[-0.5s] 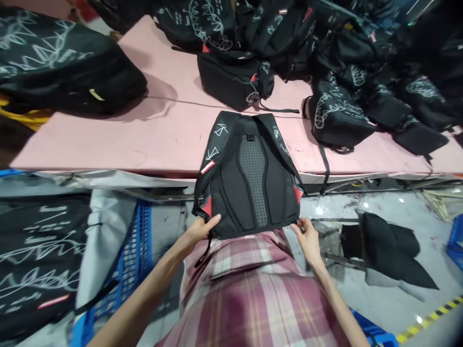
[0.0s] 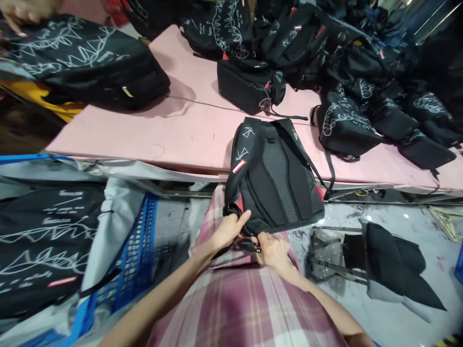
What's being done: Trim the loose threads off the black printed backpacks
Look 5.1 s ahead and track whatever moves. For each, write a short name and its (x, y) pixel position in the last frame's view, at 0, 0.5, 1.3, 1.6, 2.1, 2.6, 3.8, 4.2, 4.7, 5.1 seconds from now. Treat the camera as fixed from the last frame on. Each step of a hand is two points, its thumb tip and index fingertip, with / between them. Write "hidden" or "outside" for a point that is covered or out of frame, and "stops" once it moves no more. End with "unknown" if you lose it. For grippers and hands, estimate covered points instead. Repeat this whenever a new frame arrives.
small metal thread snips: (255, 247) (313, 208) (307, 207) (288, 193) (251, 173) (254, 168) (279, 159) (278, 167) (282, 145) (277, 145)
left hand: (247, 211)/(242, 228) (231, 215)/(225, 209) (242, 185)/(245, 184) (241, 171)/(242, 165) (236, 171)/(239, 174) (237, 164)/(239, 179) (264, 145)/(263, 145) (268, 154)/(267, 156) stops
right hand: (259, 243)/(260, 243) (311, 202)/(310, 202) (305, 205)/(302, 202) (287, 193)/(282, 189) (253, 173)/(253, 171) (259, 167)/(259, 165) (284, 154)/(282, 157) (282, 160)/(280, 164) (283, 149)/(281, 141) (277, 147)/(277, 145)

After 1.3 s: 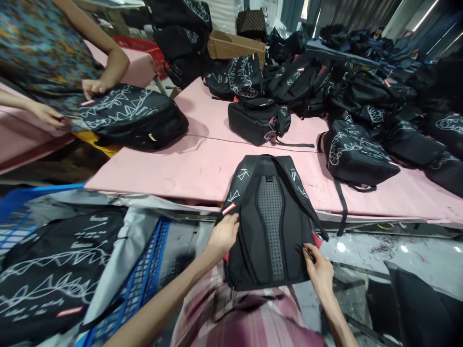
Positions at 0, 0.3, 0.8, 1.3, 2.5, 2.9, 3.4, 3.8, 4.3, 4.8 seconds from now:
black printed backpack: (269, 222) (268, 222) (264, 221) (268, 222) (268, 218) (269, 219) (271, 218) (271, 218) (270, 218) (265, 206)
small metal thread snips: (309, 254) (285, 238) (246, 214) (250, 209) (277, 197) (277, 205) (281, 181) (277, 179) (283, 188) (293, 202)
left hand: (237, 227)/(241, 224) (238, 211)/(240, 203) (232, 211)/(235, 214) (231, 207)/(233, 221) (264, 180)/(262, 180) (268, 189)/(267, 191) (268, 187)/(269, 191) (269, 186)/(270, 189) (265, 179)/(267, 178) (248, 223)/(268, 225)
right hand: (307, 252)/(304, 246) (284, 238)/(279, 233) (249, 214)/(249, 212) (255, 209)/(255, 205) (283, 191)/(281, 194) (281, 197)/(280, 201) (282, 185)/(281, 177) (277, 182)/(277, 180) (279, 178)/(278, 177) (296, 203)/(292, 201)

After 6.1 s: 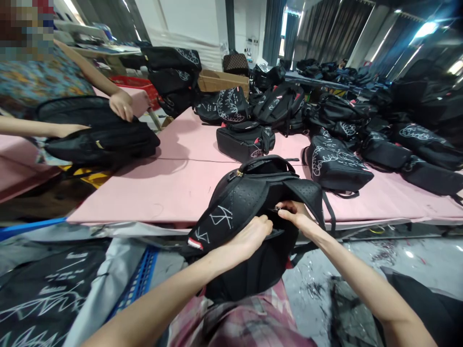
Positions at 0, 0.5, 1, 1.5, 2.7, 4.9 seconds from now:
black printed backpack: (250, 231) (250, 226) (249, 221) (250, 219) (247, 195) (227, 231)
small metal thread snips: (277, 208) (277, 208) (276, 208) (276, 207) (299, 170) (278, 219)
left hand: (264, 230)/(267, 237) (247, 218)/(250, 225) (246, 212)/(248, 220) (251, 215)/(258, 199) (218, 168)/(220, 176) (195, 237)/(191, 241)
right hand: (279, 212)/(277, 207) (264, 224)/(266, 224) (265, 212)/(265, 216) (276, 205)/(271, 202) (289, 169)/(286, 174) (269, 216)/(266, 213)

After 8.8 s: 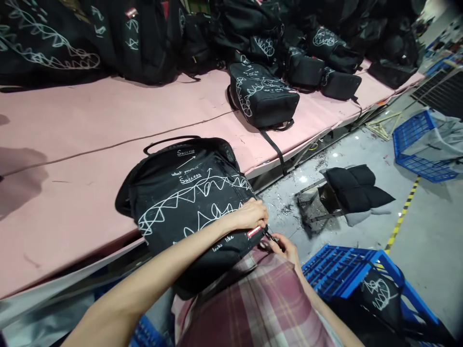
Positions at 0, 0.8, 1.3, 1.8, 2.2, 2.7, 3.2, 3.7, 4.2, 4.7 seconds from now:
small metal thread snips: (272, 237) (267, 234) (268, 234) (274, 231) (271, 232) (271, 231) (270, 232) (274, 220) (270, 223) (262, 227)
left hand: (265, 224)/(262, 227) (264, 221)/(262, 225) (263, 223)/(260, 226) (264, 227)/(265, 225) (262, 228)/(260, 232) (262, 227)/(260, 230) (262, 227)/(263, 229) (252, 239)/(252, 233) (249, 239)/(248, 240) (247, 239)/(247, 241)
right hand: (271, 243)/(270, 238) (267, 237)/(266, 237) (267, 237)/(266, 235) (277, 237)/(276, 233) (274, 235)/(271, 233) (275, 234)/(271, 232) (274, 233)/(270, 234) (273, 224)/(270, 219) (270, 227)/(266, 223) (265, 230)/(260, 227)

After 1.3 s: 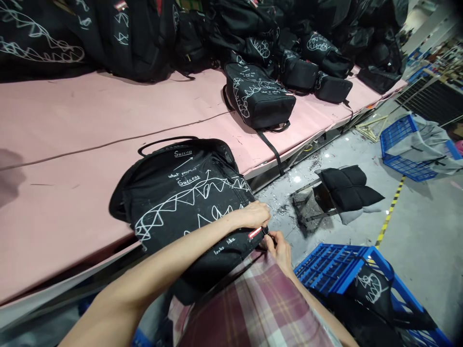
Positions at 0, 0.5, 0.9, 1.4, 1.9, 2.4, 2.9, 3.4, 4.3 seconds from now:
black printed backpack: (190, 214) (194, 214) (196, 215) (196, 215) (195, 212) (202, 217) (200, 217) (199, 217) (196, 217)
small metal thread snips: (268, 234) (275, 232) (272, 233) (272, 231) (271, 232) (274, 220) (270, 224) (263, 228) (271, 218)
left hand: (263, 224)/(261, 227) (265, 228)/(266, 226) (264, 229)/(261, 233) (263, 227)/(261, 231) (263, 227)/(264, 230) (254, 240)/(253, 234) (251, 240)/(250, 241) (248, 240)/(248, 242) (240, 242)/(239, 239)
right hand: (268, 237)/(266, 235) (278, 237)/(276, 233) (275, 235)/(272, 233) (276, 234)/(272, 232) (276, 233)/(271, 234) (274, 224)/(270, 220) (271, 228)/(266, 224) (266, 231)/(261, 227) (271, 223)/(267, 218)

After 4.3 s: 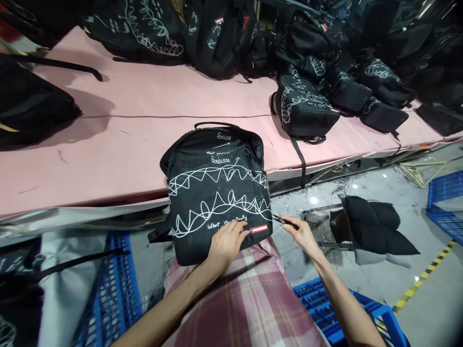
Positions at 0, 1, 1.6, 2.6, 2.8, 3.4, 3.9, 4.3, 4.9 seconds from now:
small metal thread snips: (282, 221) (279, 223) (277, 223) (277, 223) (278, 223) (266, 224) (263, 223) (273, 228) (251, 250)
left hand: (247, 230)/(246, 227) (249, 229)/(248, 236) (249, 230)/(248, 237) (249, 230)/(248, 237) (249, 231)/(248, 237) (247, 231)/(247, 236) (239, 229)/(245, 227) (248, 230)/(247, 236) (247, 233)/(240, 240)
right hand: (281, 225)/(278, 219) (281, 224)/(280, 224) (277, 224)/(276, 224) (276, 225)/(276, 224) (274, 226)/(273, 225) (262, 226)/(262, 226) (260, 223)/(261, 223) (275, 228)/(272, 228) (256, 252)/(250, 261)

